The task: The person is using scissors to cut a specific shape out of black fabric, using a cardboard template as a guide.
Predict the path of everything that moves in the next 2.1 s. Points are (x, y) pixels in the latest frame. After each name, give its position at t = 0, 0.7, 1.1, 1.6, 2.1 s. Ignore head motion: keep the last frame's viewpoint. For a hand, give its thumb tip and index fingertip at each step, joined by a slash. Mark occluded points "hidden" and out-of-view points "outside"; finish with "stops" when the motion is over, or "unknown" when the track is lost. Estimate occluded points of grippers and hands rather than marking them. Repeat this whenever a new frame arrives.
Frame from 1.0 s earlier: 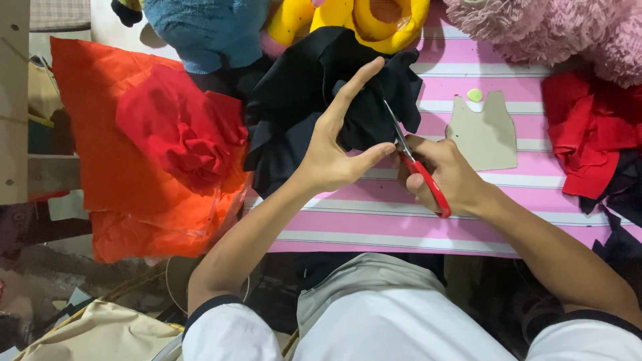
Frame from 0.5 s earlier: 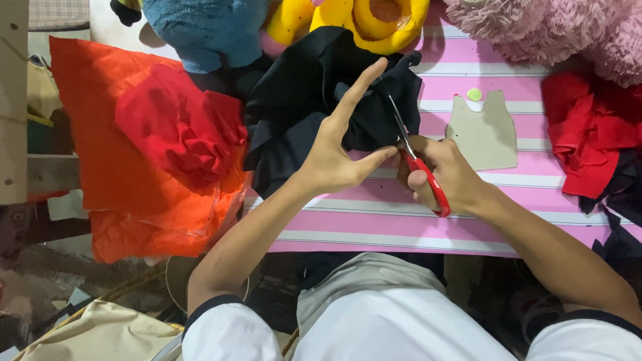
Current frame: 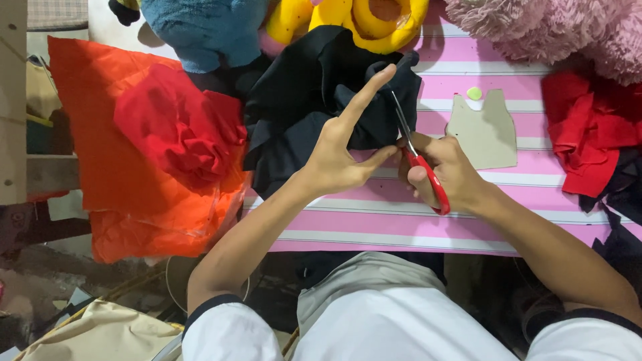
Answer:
left hand: (397, 147)/(387, 74) (396, 146)/(388, 75) (398, 145)/(388, 76) (391, 139)/(390, 77) (362, 115)/(368, 73)

